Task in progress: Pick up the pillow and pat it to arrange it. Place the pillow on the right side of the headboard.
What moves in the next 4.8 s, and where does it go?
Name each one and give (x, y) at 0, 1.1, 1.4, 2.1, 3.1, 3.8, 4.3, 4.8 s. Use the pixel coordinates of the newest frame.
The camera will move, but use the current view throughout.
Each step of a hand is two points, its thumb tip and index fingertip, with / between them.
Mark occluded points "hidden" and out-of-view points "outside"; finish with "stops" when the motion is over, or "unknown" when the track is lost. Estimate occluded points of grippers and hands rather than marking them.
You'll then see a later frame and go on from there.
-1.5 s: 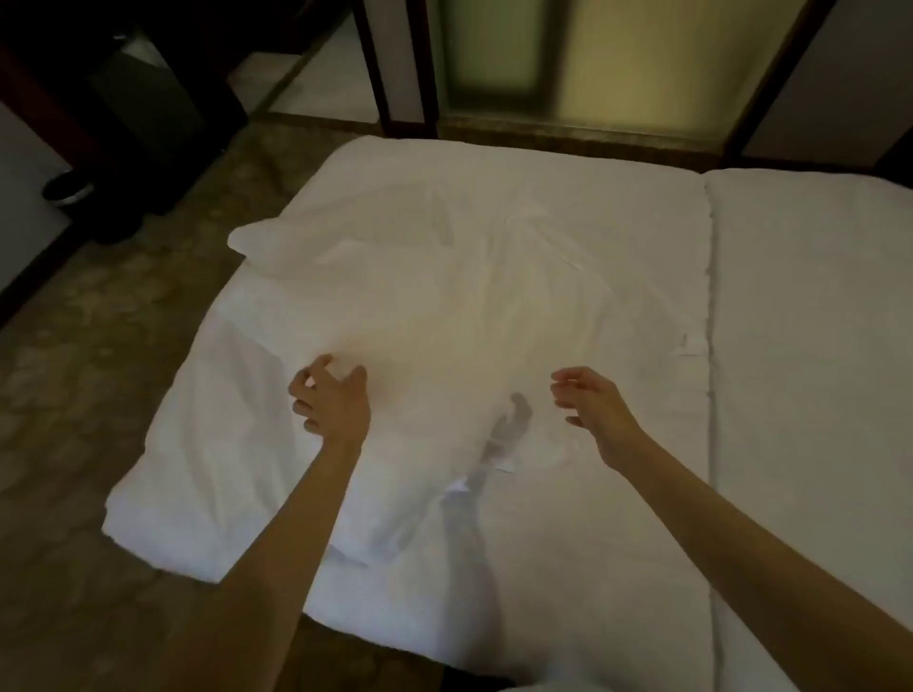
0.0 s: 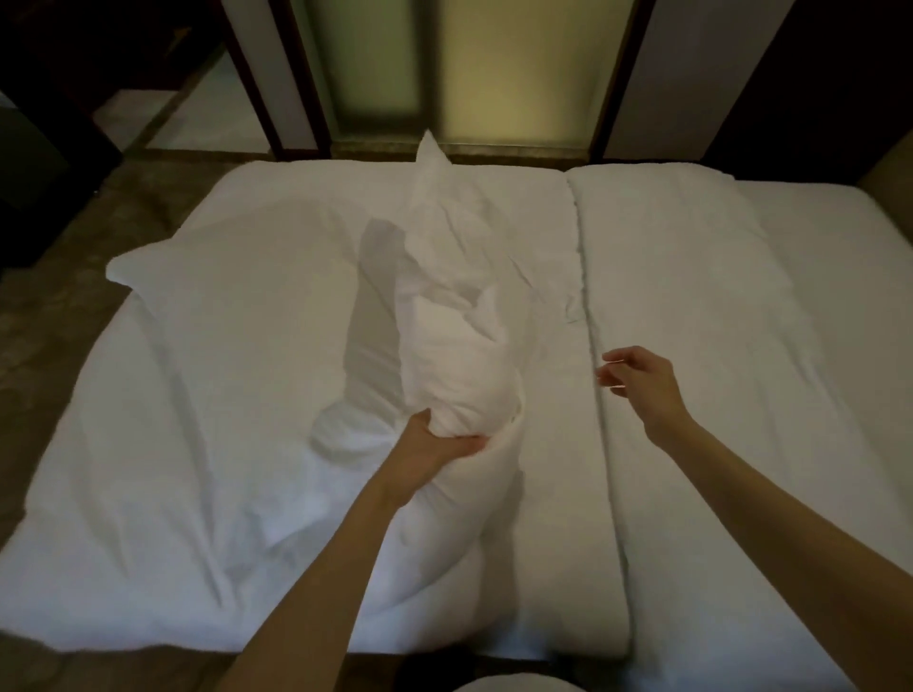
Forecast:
white pillow: (454, 378) (593, 469) (583, 467) (590, 476) (801, 510) (895, 341) outside outside
left hand: (490, 441)/(469, 410) (546, 472)/(526, 445) (531, 389)/(502, 375) (581, 399)/(552, 399) outside/(856, 473) outside outside outside
right hand: (612, 374)/(602, 363) (694, 491)/(701, 499) (688, 444)/(716, 467) (706, 448)/(706, 463) outside outside outside outside

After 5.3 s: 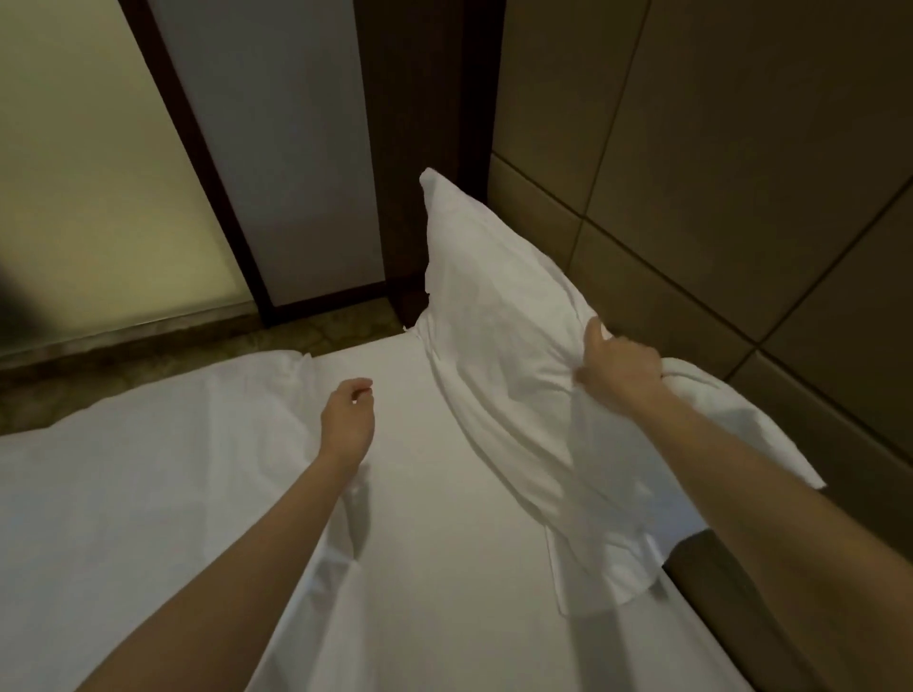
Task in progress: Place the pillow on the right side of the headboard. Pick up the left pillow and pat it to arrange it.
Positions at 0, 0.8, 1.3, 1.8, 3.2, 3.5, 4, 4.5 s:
white pillow: (556, 407) (557, 400) (522, 354) stops
left hand: (360, 393)/(370, 382) (421, 431)/(455, 428) (366, 655)/(433, 645) outside unknown
right hand: (577, 368)/(600, 327) (701, 411)/(692, 380) (778, 592)/(753, 590) outside unknown

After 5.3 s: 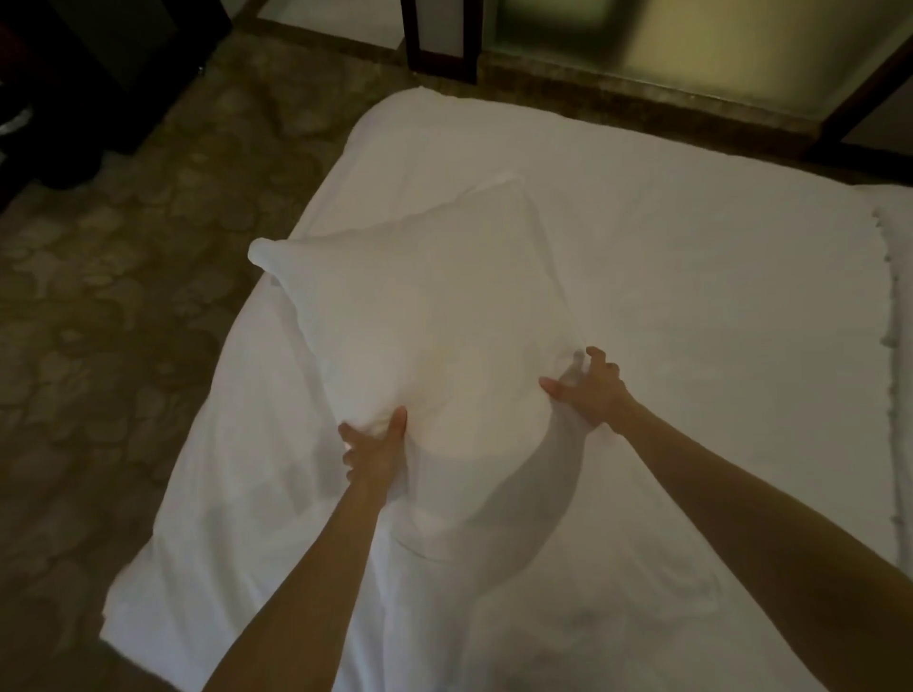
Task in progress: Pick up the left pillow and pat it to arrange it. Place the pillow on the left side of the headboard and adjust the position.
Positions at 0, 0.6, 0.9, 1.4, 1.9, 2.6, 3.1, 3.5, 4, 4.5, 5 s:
white pillow: (471, 392) (465, 400) (462, 402) (495, 457) (555, 603) outside outside outside outside outside outside
left hand: (401, 410)/(343, 427) (413, 404)/(369, 433) (403, 412)/(395, 420) (427, 466)/(416, 471) (474, 601)/(448, 587) outside outside outside outside outside outside
right hand: (539, 380)/(589, 354) (529, 385)/(575, 378) (534, 389)/(570, 397) (591, 454)/(621, 460) (703, 648)/(715, 643) outside outside outside outside outside unknown

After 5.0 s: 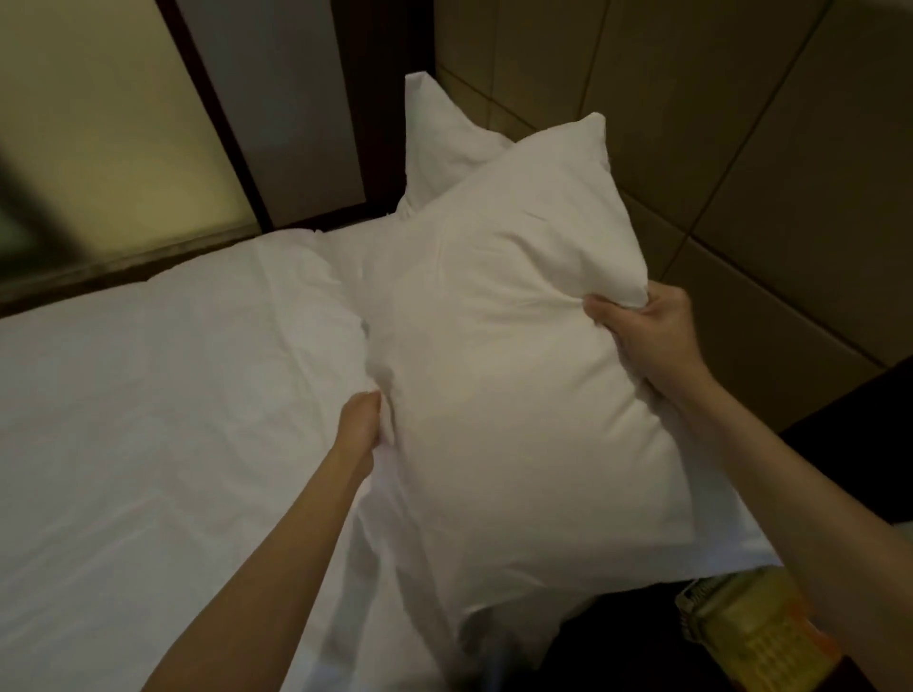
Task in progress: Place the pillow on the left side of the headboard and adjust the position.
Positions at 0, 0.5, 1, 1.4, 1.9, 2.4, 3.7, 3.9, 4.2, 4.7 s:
white pillow: (521, 378) (660, 354) (634, 385) (653, 369) (671, 368) (670, 380) (669, 391) (667, 391) (670, 385) (607, 350)
left hand: (380, 399)/(396, 402) (452, 335)/(457, 336) (494, 335)/(497, 338) (505, 325)/(511, 327) (514, 322)/(523, 328) (638, 258)/(639, 244) (608, 281)/(602, 258) (598, 269)/(589, 256) (558, 227)/(560, 230) (463, 236)/(476, 241)
right hand: (586, 300)/(594, 309) (664, 260)/(671, 274) (658, 383)/(690, 355) (684, 317)/(680, 324) (684, 295)/(680, 289) (719, 364)/(740, 371) (731, 393)/(753, 378) (738, 373)/(747, 357) (690, 308)/(682, 302) (549, 239)/(589, 223)

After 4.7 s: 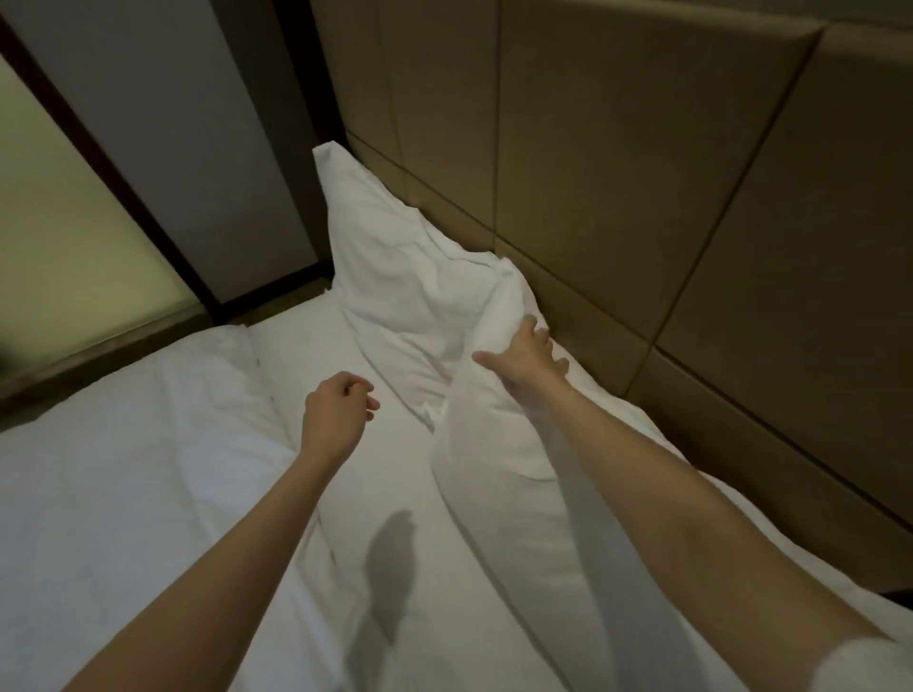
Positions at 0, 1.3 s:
white pillow: (571, 499) (647, 569)
left hand: (352, 386)/(373, 387) (502, 454)/(516, 457)
right hand: (477, 356)/(528, 321) (723, 585)/(758, 572)

